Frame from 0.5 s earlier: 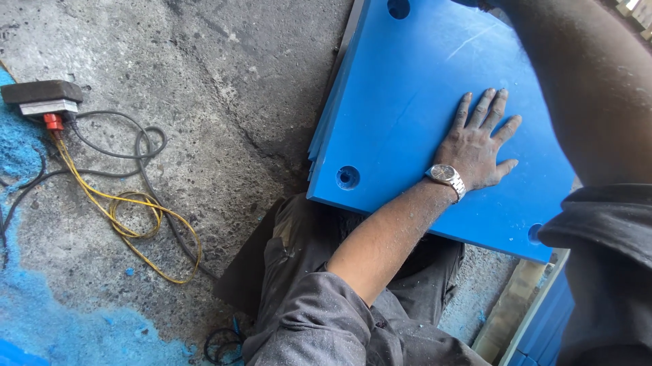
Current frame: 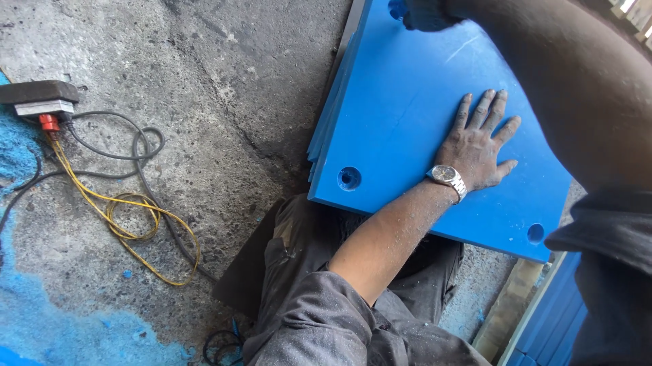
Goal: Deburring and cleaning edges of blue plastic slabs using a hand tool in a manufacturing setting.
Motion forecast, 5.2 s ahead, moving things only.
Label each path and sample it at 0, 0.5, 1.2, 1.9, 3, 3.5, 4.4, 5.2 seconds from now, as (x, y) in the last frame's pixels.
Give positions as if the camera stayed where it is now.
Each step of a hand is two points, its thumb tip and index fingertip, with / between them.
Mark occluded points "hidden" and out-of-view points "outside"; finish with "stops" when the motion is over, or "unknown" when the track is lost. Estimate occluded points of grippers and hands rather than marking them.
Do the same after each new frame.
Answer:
blue plastic slab with four holes: (458, 122) (461, 119) (639, 200) (538, 288) outside outside outside outside
hand deburring tool: hidden hidden (598, 271) outside outside outside outside outside
left hand: (513, 164)/(517, 118) (507, 157)/(509, 117) (454, 163)/(430, 147) (408, 189)/(393, 187) outside outside (519, 181)/(516, 178) (498, 178)/(507, 165)

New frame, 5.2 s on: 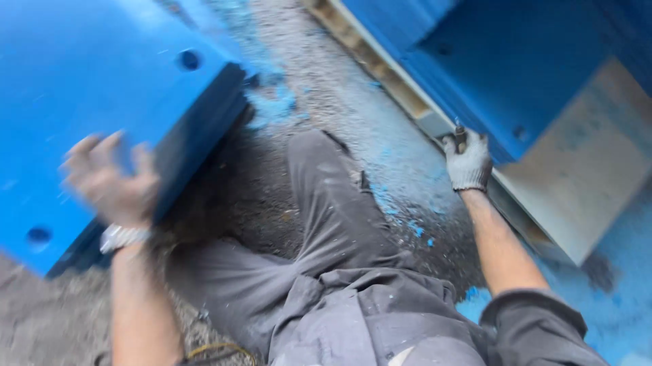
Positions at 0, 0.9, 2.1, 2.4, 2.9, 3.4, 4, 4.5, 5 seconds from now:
blue plastic slab with four holes: (71, 86) (98, 168) (99, 175) (103, 176) (104, 176) (83, 175) (76, 202) (80, 193) (86, 197)
hand deburring tool: (459, 135) (237, 112) (223, 99) (242, 117) (240, 104) (245, 99) (189, 66) (188, 52) (193, 79)
left hand: (139, 157)/(119, 147) (208, 167)/(171, 119) (216, 175)/(167, 121) (215, 172)/(163, 122) (211, 170)/(165, 122) (213, 146)/(215, 131) (171, 158)/(128, 140) (172, 141)/(129, 117) (171, 141)/(131, 117)
right hand: (444, 140)/(460, 126) (238, 117)/(242, 102) (232, 90)/(233, 79) (247, 111)/(259, 100) (234, 106)/(247, 85) (247, 106)/(256, 89) (192, 68)/(202, 58) (191, 48)/(199, 40) (182, 75)/(198, 61)

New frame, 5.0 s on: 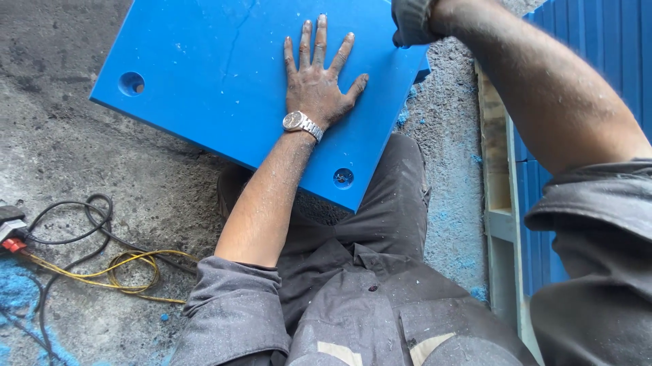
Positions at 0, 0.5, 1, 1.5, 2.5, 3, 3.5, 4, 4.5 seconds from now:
blue plastic slab with four holes: (263, 63) (273, 57) (270, 53) (308, 97) (228, 68) (228, 68) (230, 77) (225, 72) (240, 68)
hand deburring tool: (397, 41) (433, 42) (494, 101) (509, 99) (385, 19) (392, 44) (399, 61) (407, 79) (398, 82)
left hand: (366, 76)/(352, 33) (375, 76)/(361, 29) (434, 105)/(427, 37) (364, 233)/(407, 206) (325, 99)/(349, 59) (325, 102)/(351, 65) (328, 108)/(351, 75) (326, 112)/(348, 79) (273, 147)/(285, 110)
right hand: (397, 31)/(414, 31) (434, 35)/(452, 29) (511, 103)/(490, 97) (523, 100)/(506, 107) (384, 22)/(395, 16) (392, 28)/(409, 27) unknown

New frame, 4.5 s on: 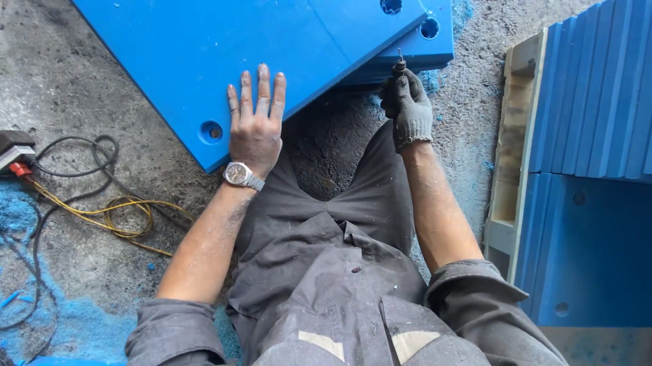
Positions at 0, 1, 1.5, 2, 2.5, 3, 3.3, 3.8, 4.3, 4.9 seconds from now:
blue plastic slab with four holes: (239, 25) (234, 35) (241, 45) (244, 50) (249, 53) (243, 48) (247, 33) (270, 32) (244, 46) (248, 32)
hand deburring tool: (399, 68) (400, 62) (344, 87) (260, 139) (199, 182) (254, 236) (377, 161) (453, 142) (447, 70) (405, 24)
left hand: (263, 112)/(280, 76) (171, 149)/(152, 133) (167, 144)/(148, 125) (164, 144)/(149, 125) (137, 148)/(140, 131) (259, 146)/(238, 122) (374, 72)/(395, 41) (353, 150)/(370, 140) (270, 191)/(292, 176) (356, 40)/outside
right hand: (402, 79)/(400, 70) (401, 72)/(400, 61) (345, 100)/(348, 85) (259, 153)/(264, 137) (194, 190)/(198, 177) (267, 238)/(262, 228) (376, 172)/(375, 164) (455, 149)/(450, 143) (445, 80)/(451, 67) (406, 26)/(418, 21)

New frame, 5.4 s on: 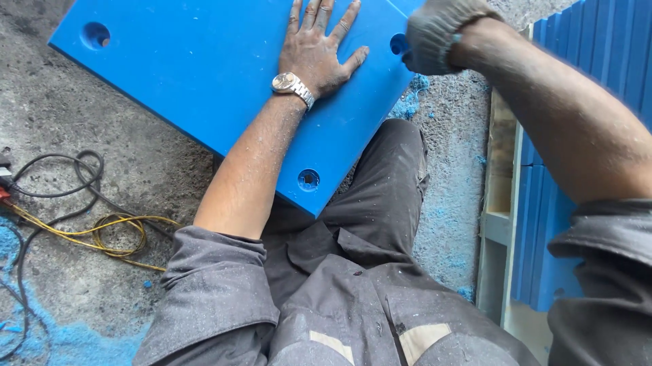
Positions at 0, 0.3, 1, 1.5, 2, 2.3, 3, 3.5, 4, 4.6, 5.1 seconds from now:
blue plastic slab with four holes: (247, 46) (252, 46) (246, 69) (312, 159) (452, 232) (528, 275) (598, 288) outside outside outside outside
hand deburring tool: (406, 55) (405, 20) (357, 204) (440, 210) (528, 320) (619, 352) (486, 355) (584, 349) (614, 313) (550, 238) (477, 70)
left hand: (366, 48)/outside (366, 46)/outside (87, 38)/(61, 39) (165, 174)/(179, 186) (392, 183)/(374, 174) (474, 222)/(451, 219) (537, 293)/(496, 272) (572, 283)/(567, 288) (465, 205)/(469, 207) (403, 154)/(405, 141) (386, 124)/(407, 49)
right hand: (415, 51)/(436, 45) (424, 10)/(437, 6) (363, 205)/(360, 200) (426, 217)/(429, 225) (507, 320)/(511, 315) (607, 346)/(603, 356) (490, 342)/(471, 342) (568, 336)/(600, 348) (588, 303)/(616, 312) (540, 237)/(551, 235) (484, 75)/(482, 63)

